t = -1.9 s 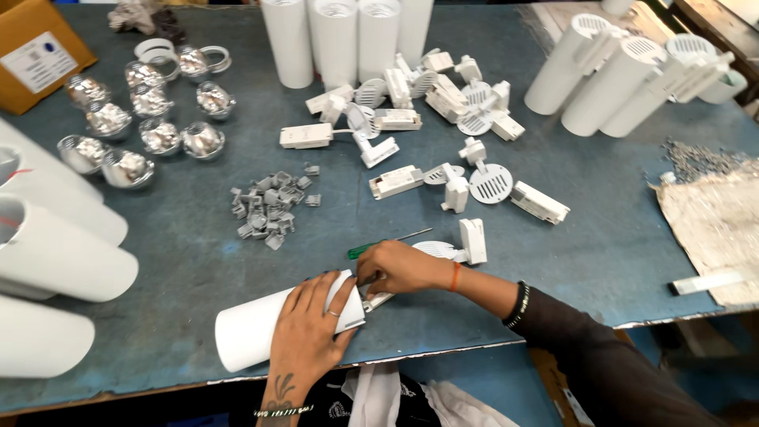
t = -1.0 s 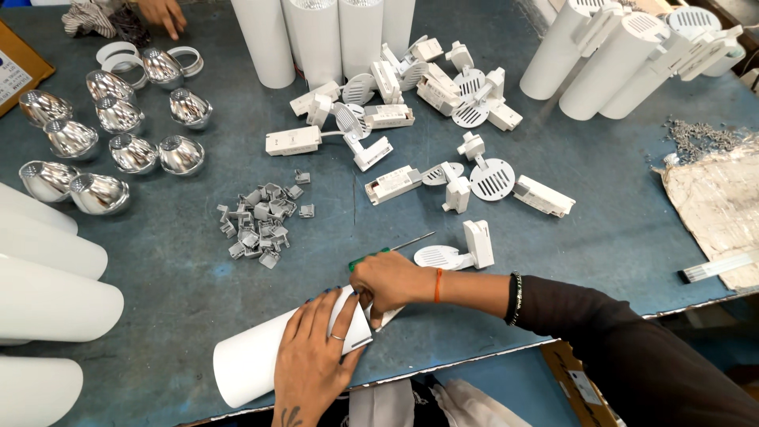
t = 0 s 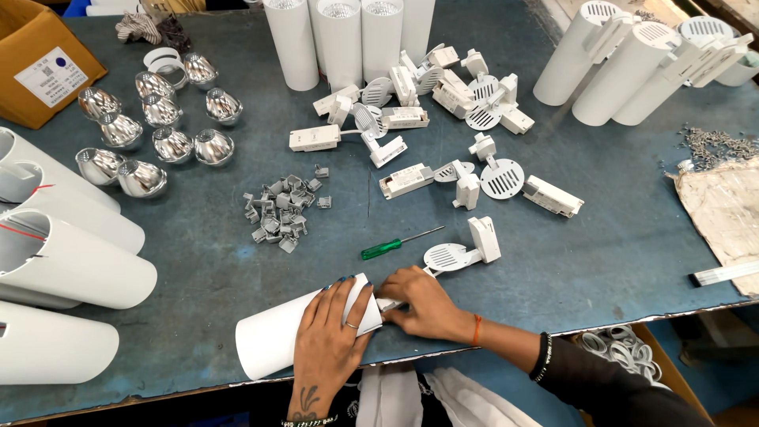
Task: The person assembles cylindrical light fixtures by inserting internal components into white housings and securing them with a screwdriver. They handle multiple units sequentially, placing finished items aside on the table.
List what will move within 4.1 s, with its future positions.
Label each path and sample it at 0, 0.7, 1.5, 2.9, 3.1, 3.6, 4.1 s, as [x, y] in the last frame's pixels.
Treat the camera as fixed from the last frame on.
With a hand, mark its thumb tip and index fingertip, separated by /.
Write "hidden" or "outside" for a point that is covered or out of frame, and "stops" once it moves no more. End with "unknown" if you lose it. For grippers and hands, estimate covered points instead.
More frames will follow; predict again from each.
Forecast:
white cylindrical housing: [307, 327] [306, 328] [307, 338] [340, 360] [334, 352] stops
white driver, vented cap and adapter assembly: [446, 257] [449, 262] [458, 256] [329, 270] [310, 268] [303, 371] [320, 358]
left hand: [366, 332]/[366, 285] [365, 334]/[366, 286] [364, 331]/[355, 272] [340, 309]/[323, 274] [335, 298]/[292, 248] [344, 336]/[282, 236] [372, 317]/[277, 265]
right hand: [387, 319]/[377, 298] [380, 319]/[382, 298] [476, 237]/[490, 211] [328, 202]/[315, 134] [325, 205]/[310, 147] [374, 287]/[396, 234] [364, 324]/[399, 294]

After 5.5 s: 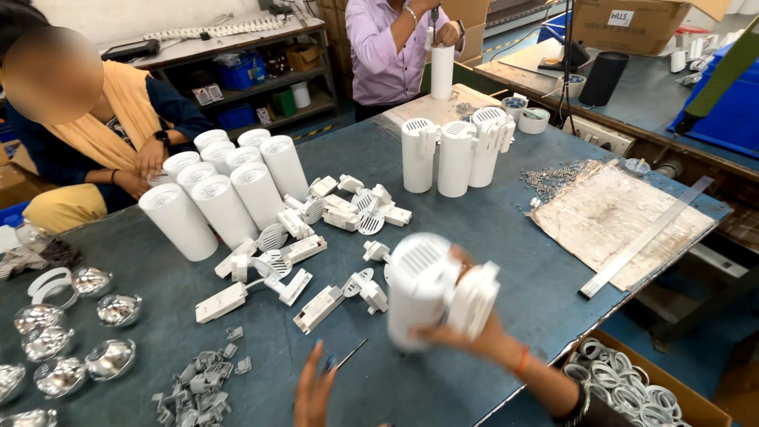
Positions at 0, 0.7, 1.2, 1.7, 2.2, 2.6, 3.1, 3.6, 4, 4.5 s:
white cylindrical housing: [417, 297] [455, 188] [449, 186] [443, 183] stops
white driver, vented cap and adapter assembly: [433, 264] [461, 159] [455, 157] [449, 155] [443, 152] stops
white driver, vented cap and adapter assembly: [356, 285] [356, 285] [356, 285] [356, 285] [352, 285] [349, 288] [407, 259] [375, 372] [366, 383] [366, 383]
left hand: [373, 406]/[321, 363] [310, 418]/[279, 383] outside outside outside outside outside outside/[236, 426] outside outside
right hand: [424, 322]/[436, 258] [442, 199]/[490, 156] unknown

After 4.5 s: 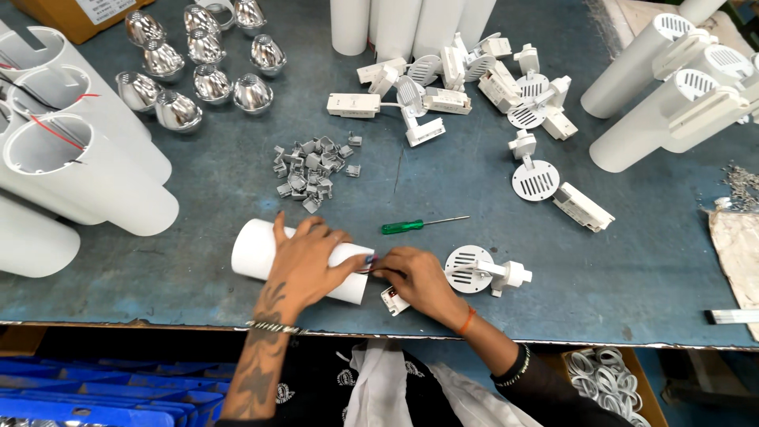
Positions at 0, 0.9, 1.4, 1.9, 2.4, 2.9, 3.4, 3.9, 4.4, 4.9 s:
white cylindrical housing: [301, 261] [321, 253] stops
white driver, vented cap and adapter assembly: [465, 270] [465, 270] [527, 269] [489, 291] [489, 276] [488, 275] [486, 281] stops
green-handled screwdriver: [423, 223] [423, 223] [423, 223] [423, 223] [423, 223] [423, 223] [408, 223] [452, 201] [432, 258] [432, 249]
left hand: [363, 266]/[345, 239] [374, 302]/[377, 285] [380, 292]/[383, 282] [385, 292]/[385, 281] [383, 293]/[385, 283] [382, 293]/[382, 285] [379, 293]/[379, 290] [382, 290]/[381, 287] stops
right hand: [380, 274]/[379, 267] [393, 294]/[392, 289] [453, 296]/[452, 258] [401, 294]/[398, 281] [403, 287]/[398, 281] [410, 303]/[402, 270] [400, 230]/[394, 215] [451, 207]/[444, 189] [451, 215]/[440, 246] [459, 217]/[422, 224]

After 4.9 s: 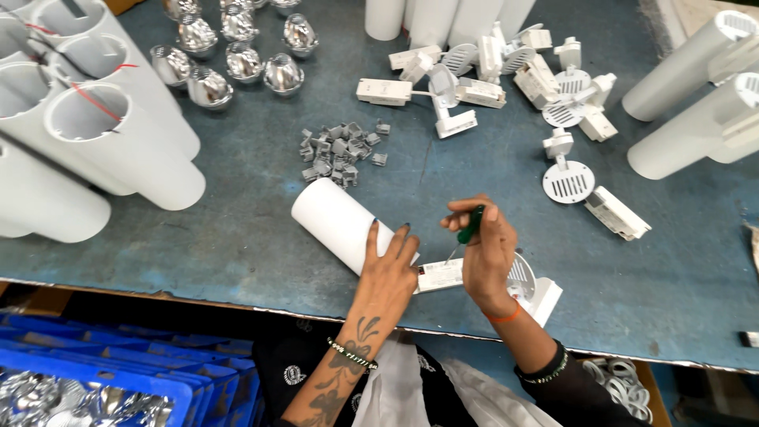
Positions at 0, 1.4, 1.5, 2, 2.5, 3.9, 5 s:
white driver, vented cap and adapter assembly: [516, 279] [516, 279] [516, 279] [516, 279] [516, 279] [511, 278] [501, 285]
green-handled screwdriver: [461, 241] [433, 263] [433, 263] [457, 273] [477, 282] [482, 288] hidden
right hand: [498, 210]/[456, 214] [452, 234]/[474, 263] [450, 236]/[472, 264] [469, 241]/[483, 269] [431, 288]/[417, 277] [436, 298]/[434, 262] [449, 255]/[464, 267]

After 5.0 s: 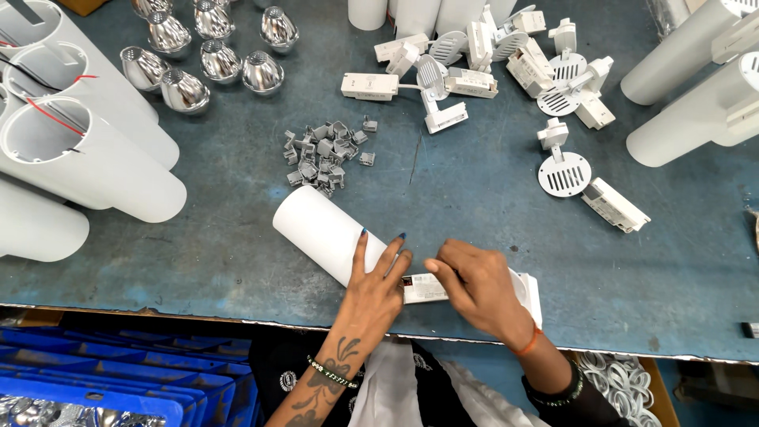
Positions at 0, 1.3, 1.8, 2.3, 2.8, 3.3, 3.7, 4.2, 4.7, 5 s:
white driver, vented cap and adapter assembly: [492, 292] [500, 244] [508, 241] [477, 223] [497, 271] [492, 271] [486, 275] [485, 282] [486, 278] [491, 264]
green-handled screwdriver: hidden [544, 231] [597, 237] [540, 250] [524, 290] [515, 291] [509, 292] [508, 298] [498, 293] [489, 290]
right hand: [437, 260]/[454, 272] [587, 206]/[578, 241] [641, 249]/[635, 267] [467, 279]/[455, 242] [434, 302]/[439, 265] [426, 305]/[430, 268] [422, 307]/[428, 271] [423, 310]/[433, 275] [429, 314]/[440, 289] [534, 278]/[508, 303]

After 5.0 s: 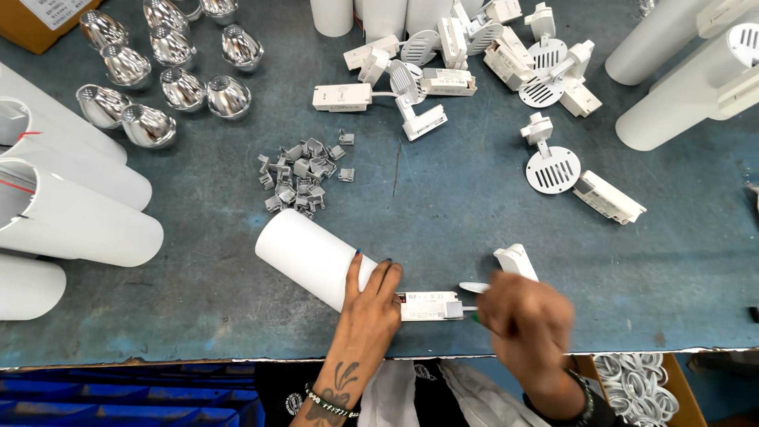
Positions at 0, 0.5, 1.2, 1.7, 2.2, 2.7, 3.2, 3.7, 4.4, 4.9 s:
white cylindrical housing: [323, 264] [317, 266] [306, 272] [309, 295] [310, 294] [313, 290] [308, 294] [313, 296] stops
green-handled screwdriver: [479, 317] [460, 298] [292, 233] [431, 256] [439, 290] [442, 286] [509, 307] [514, 291] [492, 294] [450, 281]
left hand: [390, 306]/[389, 304] [392, 306]/[391, 299] [389, 295]/[388, 280] [388, 300]/[388, 290] [383, 309]/[387, 288] [392, 293]/[388, 291] [386, 304]/[387, 306] [386, 300]/[388, 304] [386, 303]/[390, 306] [393, 289]/[396, 289]
right hand: [526, 302]/[501, 328] [437, 287]/[441, 292] [285, 285]/[270, 229] [389, 268]/[385, 240] [413, 295]/[398, 286] [419, 292]/[407, 283] [478, 309]/[478, 305] [535, 291]/[507, 306] [510, 280]/[481, 313] [474, 250]/[461, 290]

